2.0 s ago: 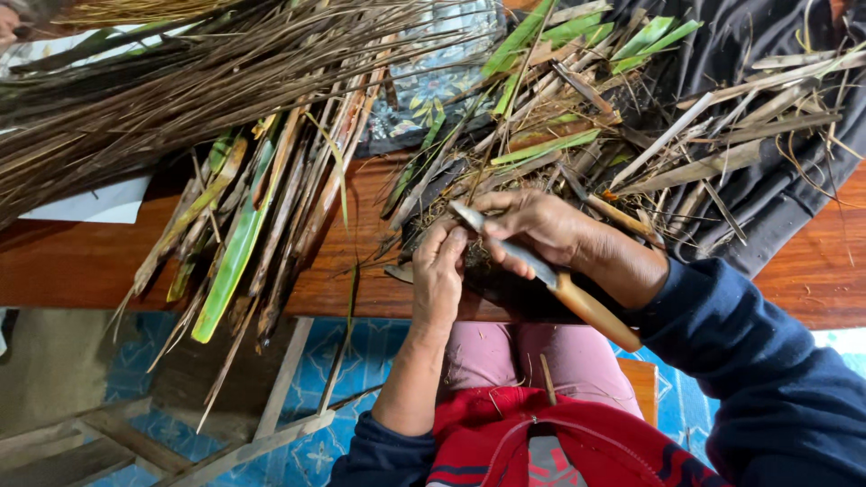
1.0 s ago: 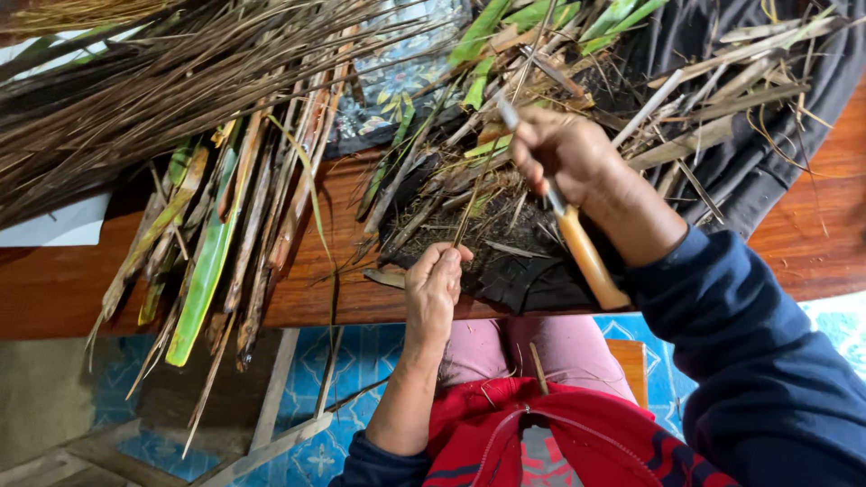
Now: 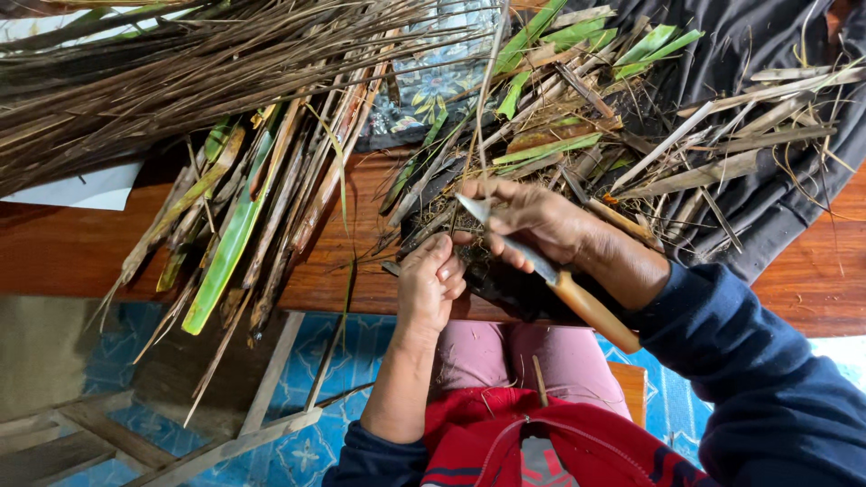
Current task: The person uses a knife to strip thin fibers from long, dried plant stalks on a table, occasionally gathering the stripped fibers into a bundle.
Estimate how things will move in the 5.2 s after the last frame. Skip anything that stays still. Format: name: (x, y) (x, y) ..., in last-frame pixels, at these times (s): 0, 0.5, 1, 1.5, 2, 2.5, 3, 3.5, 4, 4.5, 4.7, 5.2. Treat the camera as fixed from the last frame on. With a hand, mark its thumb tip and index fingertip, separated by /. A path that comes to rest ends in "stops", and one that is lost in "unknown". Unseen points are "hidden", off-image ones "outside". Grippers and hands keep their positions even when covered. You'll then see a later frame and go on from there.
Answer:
wooden-handled knife: (555, 277) (590, 223) (572, 244) (550, 284) (582, 234) (559, 288) (585, 243) (589, 232) (573, 241) (556, 274) (553, 279) (597, 197)
thin dried plant stalk: (480, 129) (531, 136) (521, 139) (484, 119) (527, 150) (488, 121) (517, 142) (532, 147) (511, 144) (498, 136) (501, 132) (534, 152)
left hand: (449, 238)/(469, 237) (465, 256)/(483, 261) (459, 252)/(475, 257) (446, 236)/(461, 234) (468, 269)/(488, 271) (448, 238)/(458, 229) (447, 253)/(459, 246) (455, 254)/(472, 242) (437, 260)/(447, 255) (451, 236)/(462, 231) (455, 222)/(461, 222) (452, 261)/(462, 263)
right hand: (490, 221)/(462, 199) (549, 145)/(530, 120) (527, 178)/(508, 167) (485, 234)/(455, 213) (544, 151)/(524, 125) (497, 238)/(463, 207) (538, 171)/(515, 140) (545, 155)/(525, 146) (528, 169)/(511, 143) (496, 216)/(475, 194) (490, 226)/(471, 209) (582, 121)/(558, 108)

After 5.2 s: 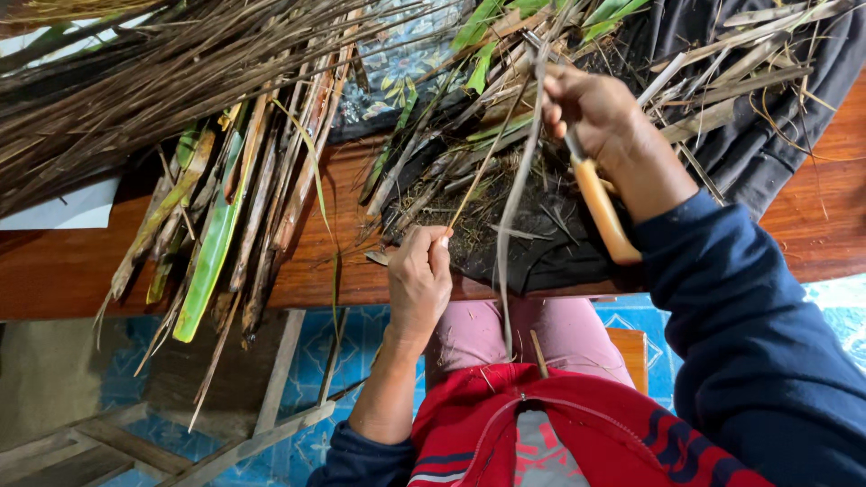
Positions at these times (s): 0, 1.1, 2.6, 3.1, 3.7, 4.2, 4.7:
wooden-handled knife: (579, 160) (601, 145) (571, 188) (619, 116) (567, 220) (564, 224) (595, 167)
thin dried plant stalk: (509, 119) (477, 93) (507, 109) (489, 63) (500, 53) (519, 53) (526, 89)
left hand: (435, 238)/(446, 239) (451, 189)/(466, 185) (511, 161)/(501, 161) (468, 161)/(487, 145) (473, 152)/(487, 147) (472, 161)/(488, 164) (449, 210)/(462, 202)
right hand: (556, 81)/(531, 71) (587, 59)/(593, 6) (513, 148)/(514, 116) (650, 13)/outside (502, 148)/(469, 110) (496, 150)/(478, 145) (556, 77)/(541, 66)

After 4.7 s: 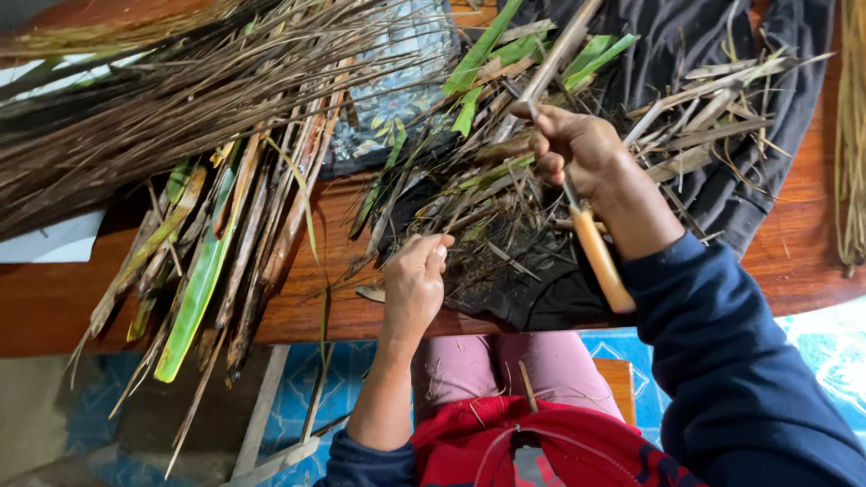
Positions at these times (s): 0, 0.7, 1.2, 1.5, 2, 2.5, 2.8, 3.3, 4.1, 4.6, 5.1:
wooden-handled knife: (578, 207) (562, 241) (542, 272) (537, 282) (540, 279) (541, 265) (537, 282) (544, 274) (540, 282) (550, 258) (546, 276)
thin dried plant stalk: (511, 135) (503, 133) (459, 130) (466, 132) (471, 151) (464, 160) (460, 144) (463, 154) (447, 160) (475, 167) (452, 165)
left hand: (439, 247)/(452, 239) (451, 241)/(466, 233) (424, 233)/(435, 225) (435, 219)/(444, 216) (432, 232)/(442, 228) (419, 267)/(423, 260) (438, 217)/(443, 216) (449, 232)/(460, 233) (431, 235)/(436, 232) (447, 243)/(455, 244) (427, 245)/(437, 244)
right hand: (539, 124)/(525, 114) (503, 162)/(480, 154) (480, 204)/(453, 173) (468, 221)/(444, 200) (476, 209)/(446, 191) (480, 195)/(464, 169) (468, 219)/(444, 191) (473, 208)/(460, 197) (474, 214)/(443, 194) (489, 187)/(479, 181) (481, 205)/(448, 186)

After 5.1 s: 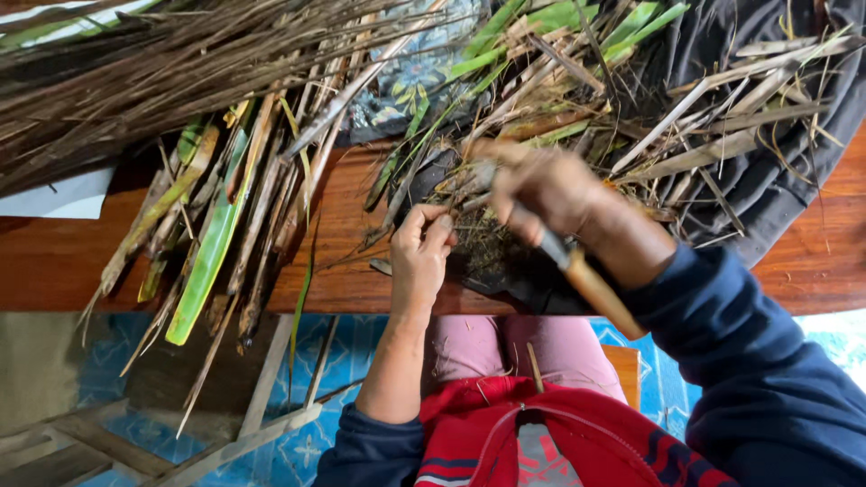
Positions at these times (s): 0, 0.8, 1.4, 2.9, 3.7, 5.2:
wooden-handled knife: (566, 257) (596, 218) (579, 225) (578, 226) (573, 242) (597, 193)
thin dried plant stalk: (474, 135) (482, 145) (511, 127) (528, 107) (505, 115) (524, 159)
left hand: (443, 218)/(453, 217) (448, 240)/(454, 239) (473, 246)/(485, 246) (475, 216)/(484, 211) (458, 208)/(474, 204) (444, 296)/(454, 302)
right hand: (502, 179)/(468, 157) (544, 120)/(518, 96) (535, 118)/(513, 104) (534, 133)/(509, 107) (520, 157)/(489, 126) (572, 85)/(557, 86)

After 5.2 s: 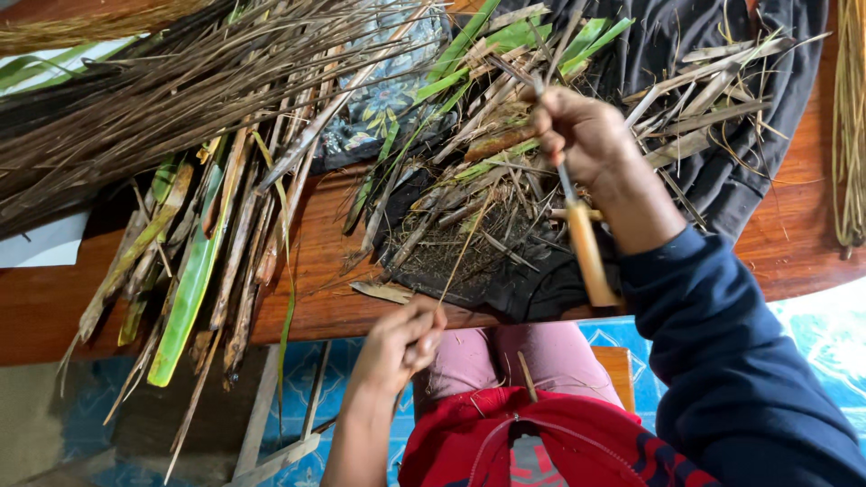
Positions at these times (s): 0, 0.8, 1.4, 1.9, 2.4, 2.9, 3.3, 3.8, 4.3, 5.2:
wooden-handled knife: (572, 203) (545, 254) (529, 296) (544, 257) (545, 262) (566, 227) (541, 261) (547, 258) (541, 275) (572, 203)
thin dried plant stalk: (498, 176) (472, 154) (436, 156) (464, 164) (457, 170) (489, 155) (460, 156) (471, 155) (448, 178) (468, 207)
left hand: (433, 316)/(443, 321) (442, 254)/(455, 251) (409, 239)/(420, 230) (433, 246)/(442, 236) (417, 261)/(426, 256) (428, 274)/(442, 268) (448, 223)/(458, 215) (452, 229)/(460, 221) (427, 251)/(436, 246) (406, 299)/(415, 295)
right hand: (537, 102)/(523, 104) (482, 177)/(474, 182) (450, 238)/(423, 211) (485, 171)/(466, 164) (481, 177)/(452, 157) (515, 132)/(492, 121) (477, 179)/(452, 167) (480, 180)/(471, 178) (473, 205)/(444, 193) (534, 114)/(527, 117)

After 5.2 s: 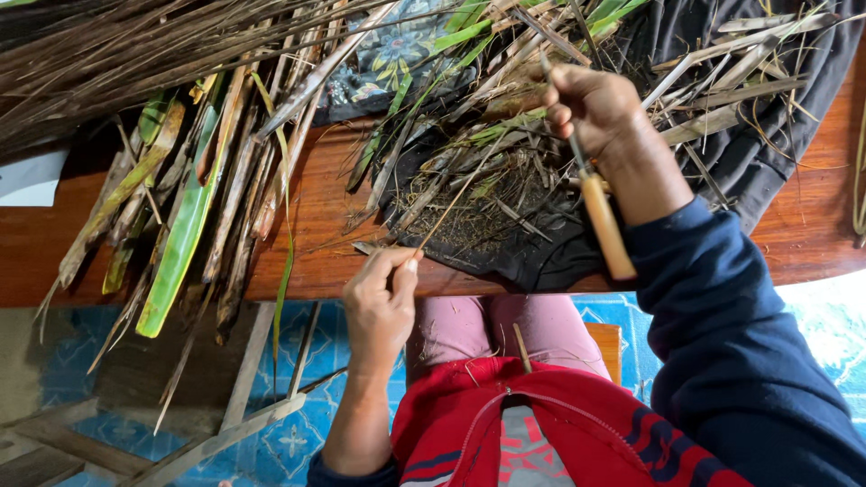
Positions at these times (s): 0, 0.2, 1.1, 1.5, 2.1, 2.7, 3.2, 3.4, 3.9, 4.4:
wooden-handled knife: (586, 173) (603, 145) (553, 222) (587, 173) (543, 246) (544, 242) (549, 246) (546, 257) (552, 237) (544, 244)
thin dried plant stalk: (480, 169) (447, 177) (485, 130) (427, 151) (470, 108) (468, 117) (468, 118) (466, 128) (478, 126) (466, 131)
left hand: (410, 260)/(420, 256) (380, 278)/(393, 272) (437, 235)/(447, 229) (401, 262)/(408, 256) (450, 193)/(452, 187) (451, 193)/(451, 187) (448, 199)/(449, 192) (449, 192)/(450, 186) (457, 200)/(459, 197) (449, 197)/(452, 193)
right hand: (556, 74)/(549, 77) (593, 54)/(582, 44) (492, 135)/(485, 145) (557, 76)/(533, 66) (471, 177)/(451, 159) (474, 168)/(453, 153) (478, 169)/(458, 159) (468, 192)/(447, 172) (488, 156)/(471, 156) (472, 174)/(456, 170)

